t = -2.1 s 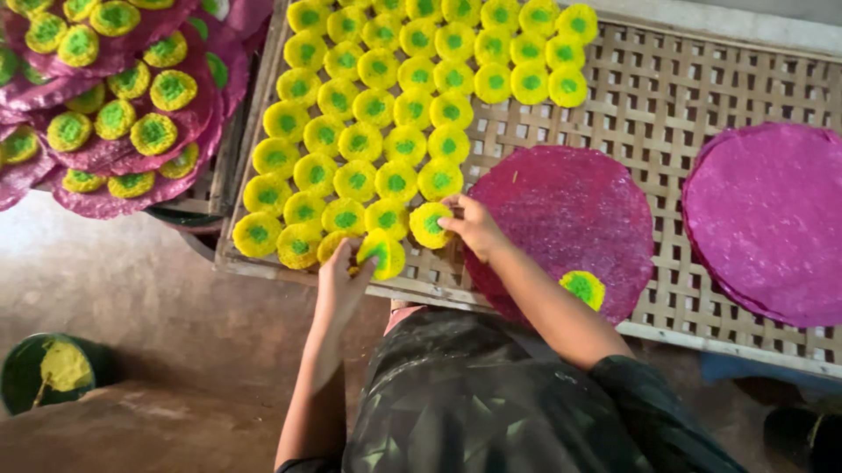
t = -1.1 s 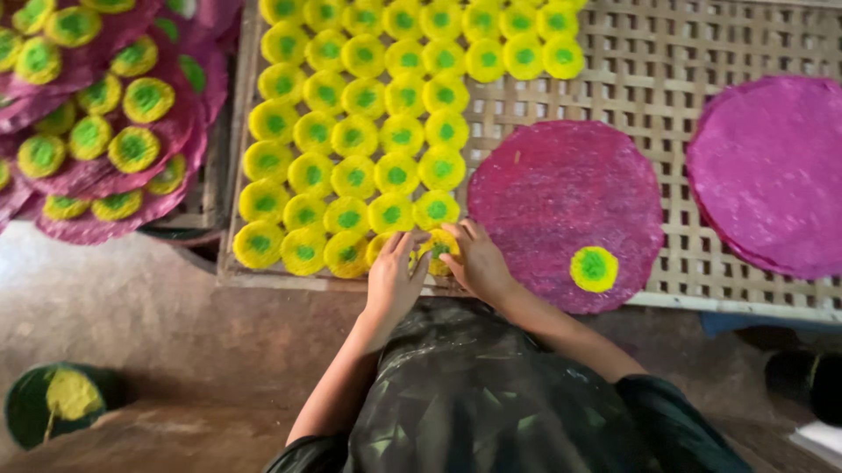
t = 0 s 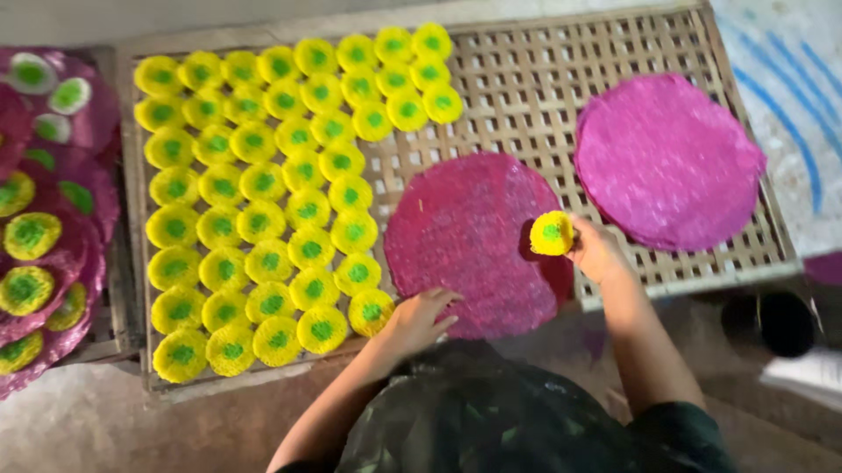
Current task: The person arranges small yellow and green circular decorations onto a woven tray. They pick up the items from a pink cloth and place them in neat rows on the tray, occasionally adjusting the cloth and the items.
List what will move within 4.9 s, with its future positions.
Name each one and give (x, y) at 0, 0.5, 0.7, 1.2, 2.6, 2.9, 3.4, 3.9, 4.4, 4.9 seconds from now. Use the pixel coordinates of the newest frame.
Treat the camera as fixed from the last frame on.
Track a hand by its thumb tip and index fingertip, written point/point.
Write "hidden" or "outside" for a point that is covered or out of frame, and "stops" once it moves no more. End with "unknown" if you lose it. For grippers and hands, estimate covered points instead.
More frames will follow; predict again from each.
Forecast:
yellow disc with green center: (551, 234) (381, 165) (383, 165) (370, 135) stops
round pink plastic sheet: (479, 246) (479, 246) (479, 246) (471, 257) (676, 138) stops
left hand: (455, 320)/(460, 298) (402, 320)/(405, 298) (398, 321)/(400, 299) (436, 323)/(439, 301) (336, 359)/(329, 335) (163, 401)/(153, 381) (33, 354)/(22, 343) outside outside outside
right hand: (572, 217)/(558, 217) (390, 163)/(391, 148) (392, 163)/(397, 144) (513, 201)/(536, 181) (428, 254)/(437, 235) (250, 279)/(246, 254) (116, 199)/(114, 193) (56, 124)/(63, 108) outside outside/(13, 142)

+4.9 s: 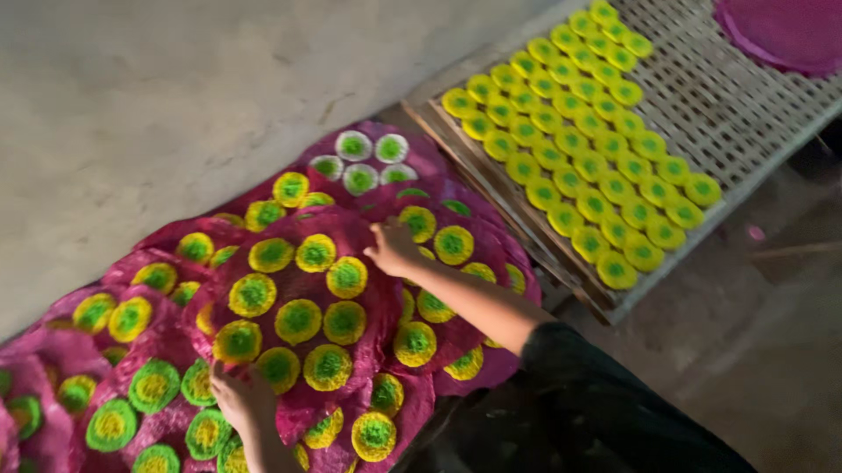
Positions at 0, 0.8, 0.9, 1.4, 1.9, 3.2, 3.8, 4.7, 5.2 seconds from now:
round pink plastic sheet with faint print: (297, 310) (311, 290) (353, 283) (543, 224) (610, 214) (610, 214) (610, 214) (592, 224) (633, 205)
round pink plastic sheet: hidden (314, 298) (357, 290) (547, 232) hidden hidden hidden hidden hidden
yellow disc with green center: (316, 252) (322, 232) (367, 220) (551, 170) (644, 158) (640, 114) (636, 94) (608, 105) (608, 105)
yellow disc with green center: (271, 255) (290, 233) (337, 222) (520, 175) (607, 152) (589, 149) (587, 162) (655, 82) (669, 70)
yellow disc with green center: (251, 294) (273, 277) (317, 264) (497, 211) (565, 187) stops
yellow disc with green center: (299, 321) (320, 308) (362, 298) (547, 235) (612, 215) stops
yellow disc with green center: (346, 277) (350, 269) (393, 255) (572, 198) (658, 193) stops
yellow disc with green center: (343, 322) (357, 322) (401, 309) (586, 247) (651, 230) stops
yellow disc with green center: (237, 342) (245, 320) (287, 306) (470, 237) (546, 222) stops
yellow disc with green center: (276, 369) (291, 353) (339, 343) (544, 270) hidden (592, 217) stops
yellow disc with green center: (328, 367) (339, 369) (385, 357) (575, 289) (638, 260) stops
left hand: (247, 367)/(214, 360) (260, 346)/(230, 321) (304, 333)/(276, 306) (495, 262)/(479, 229) (612, 205)/(603, 185) (599, 151)/(577, 147) (579, 164)/(563, 163) (550, 241)/(531, 247) (574, 228)/(564, 232)
right hand: (367, 248)/(372, 224) (371, 237)/(370, 240) (415, 219)/(413, 214) (592, 160)/(578, 151) (693, 167)/(686, 158) (634, 115)/(621, 108) (633, 94)/(631, 77) (648, 84)/(645, 67) (649, 122)/(643, 113)

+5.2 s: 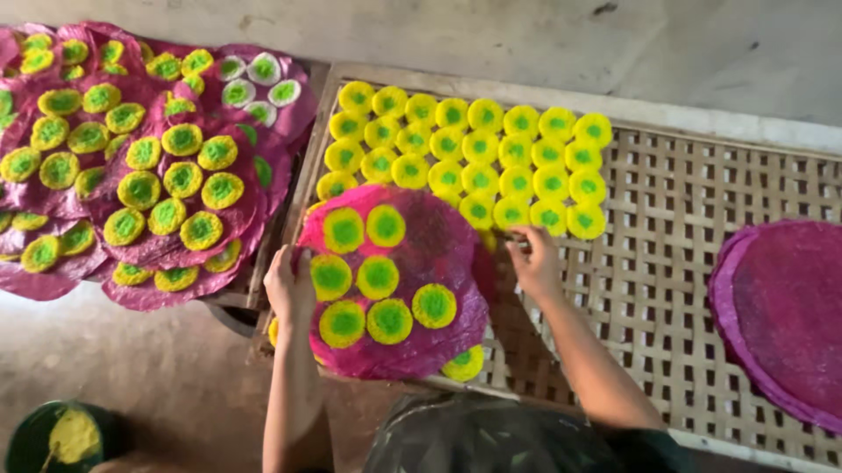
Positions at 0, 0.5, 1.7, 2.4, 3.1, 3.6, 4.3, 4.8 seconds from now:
round pink plastic sheet with faint print: (389, 281) (358, 257) stops
yellow disc with green center: (385, 226) (385, 226) (488, 238) (487, 217) stops
yellow disc with green center: (378, 277) (378, 277) (378, 277) (395, 260) (486, 255) stops
yellow disc with green center: (434, 306) (434, 306) (434, 306) (434, 306) (404, 289) (476, 306) (479, 291) (479, 291)
yellow disc with green center: (389, 321) (389, 321) (389, 321) (389, 321) (389, 321) (360, 289) (471, 336) (485, 347)
left hand: (303, 246)/(292, 241) (326, 219)/(310, 201) (457, 232)/(456, 214) (403, 272)/(389, 255) (401, 291)/(393, 278) (369, 293)/(365, 259) (456, 353)/(449, 323) (324, 234)/(308, 217)
right hand: (510, 238)/(513, 226) (498, 252)/(501, 241) (497, 239)/(505, 223) (418, 265)/(403, 264) (487, 265)/(496, 249) (485, 308)/(489, 292) (489, 332)/(475, 323) (488, 345)/(494, 323)

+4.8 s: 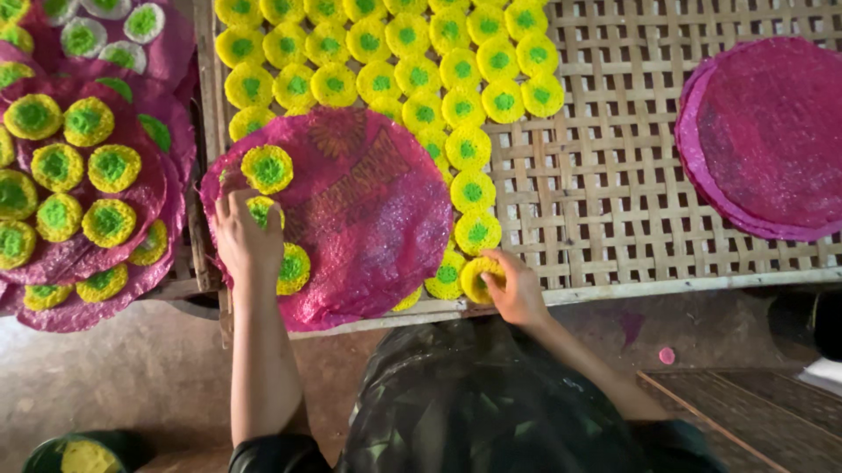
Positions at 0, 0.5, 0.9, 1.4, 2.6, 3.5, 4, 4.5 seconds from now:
round pink plastic sheet with faint print: (329, 217) (320, 217) (344, 225) (417, 199) (303, 182) (344, 187) (313, 196) (342, 182)
yellow disc with green center: (267, 168) (267, 168) (330, 150) (485, 157) (499, 149) stops
yellow disc with green center: (262, 215) (277, 204) (288, 196) (429, 172) (223, 168) (495, 154) (537, 142) (542, 134)
yellow disc with green center: (287, 268) (287, 268) (274, 249) (383, 198) (248, 228) (339, 230) (267, 239) (358, 212)
left hand: (275, 209)/(249, 195) (272, 175)/(252, 172) (349, 159)/(331, 147) (329, 199)/(309, 170) (199, 211)/(228, 196) (285, 189)/(310, 189) (225, 229)/(229, 229) (315, 216)/(323, 205)
right hand: (484, 276)/(485, 252) (485, 247)/(492, 224) (404, 187)/(398, 172) (498, 153)/(493, 148) (506, 151)/(511, 127) (515, 147)/(516, 141) (545, 139)/(552, 124) (429, 201)/(429, 182)

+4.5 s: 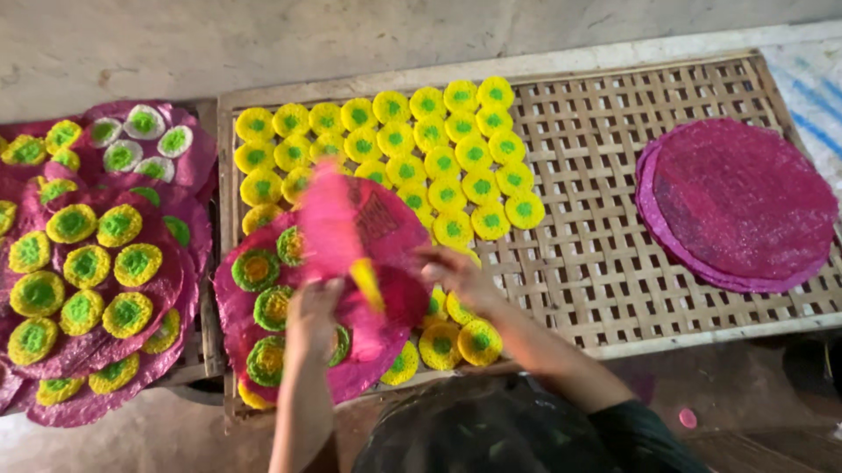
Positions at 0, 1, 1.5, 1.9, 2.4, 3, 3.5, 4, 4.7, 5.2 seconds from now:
round pink plastic sheet with faint print: (353, 256) (372, 259) (688, 173) (723, 197) stops
yellow disc with green center: (367, 282) (490, 263) (494, 244) stops
green disc with yellow center: hidden hidden (437, 276) (437, 276) (391, 255) (491, 279) (513, 277) stops
green disc with yellow center: (374, 312) (374, 312) (374, 312) (374, 312) (374, 312) (374, 312) (381, 301) (517, 328) (523, 320) (536, 312)
green disc with yellow center: (333, 344) (333, 344) (333, 344) (333, 344) (333, 344) (333, 344) (333, 344) (333, 344) (373, 321) (545, 242)
left hand: (329, 288)/(336, 278) (389, 280)/(386, 268) (518, 277)/(509, 255) (414, 306)/(402, 294) (372, 255)/(348, 250) (409, 285)/(393, 263) (382, 304)/(371, 289) (377, 298)/(355, 279) (380, 329)/(364, 325) (358, 220)/(328, 202)
right hand: (431, 268)/(429, 252) (481, 262)/(493, 228) (794, 169)/(795, 157) (815, 207)/outside (596, 225)/(593, 214) (499, 277)/(492, 266) (514, 278)/(517, 254) (520, 324)/(506, 309) (505, 321)/(497, 307) (539, 241)/(537, 224)

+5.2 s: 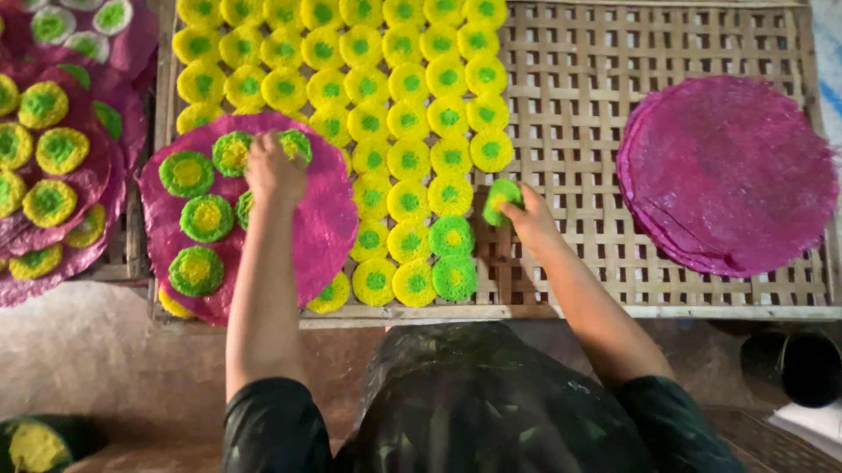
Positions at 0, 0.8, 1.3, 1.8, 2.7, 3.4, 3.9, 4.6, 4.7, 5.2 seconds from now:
round pink plastic sheet: (249, 215) (249, 215) (249, 215) (249, 215) (249, 215) (251, 230) (357, 210) (501, 210) stops
green disc with yellow center: (454, 277) (454, 277) (454, 277) (454, 277) (453, 281) (446, 295) (446, 295) hidden hidden hidden
green disc with yellow center: (292, 148) (462, 237) (494, 228) (492, 239) (492, 239) (492, 239) (492, 239) hidden hidden hidden
green disc with yellow center: (254, 210) (254, 210) (266, 211) (438, 261) (491, 279) (489, 288) (488, 298) hidden hidden hidden
green disc with yellow center: (234, 154) (234, 154) (234, 154) (234, 154) (234, 154) (234, 154) (331, 154) (457, 158) (465, 131) (532, 38)
green disc with yellow center: (185, 173) (185, 173) (185, 173) (185, 173) (185, 173) (185, 173) (303, 184) (424, 166) (424, 166) (410, 183)
green disc with yellow center: (207, 218) (207, 218) (207, 218) (207, 218) (207, 218) (207, 218) (325, 226) (454, 202) stops
green disc with yellow center: (196, 271) (196, 271) (196, 271) (196, 271) (196, 271) (196, 271) (309, 279) (448, 240) stops
left hand: (301, 154)/(270, 130) (431, 244)/(425, 219) (257, 217)/(238, 201) (419, 271)/(412, 249) (441, 265)/(433, 250) (348, 267)/(331, 245) (417, 250)/(422, 232) (391, 140)/(395, 138) (382, 125)/(384, 124) (412, 188)/(392, 185)
right hand: (496, 200)/(500, 180) (486, 226)/(470, 223) (501, 225)/(507, 203) (469, 261)/(451, 257) (511, 269)/(503, 245) (451, 252)/(447, 241) (536, 174)/(533, 171) (476, 158)/(472, 152) (487, 126)/(481, 123) (547, 26)/(551, 22)

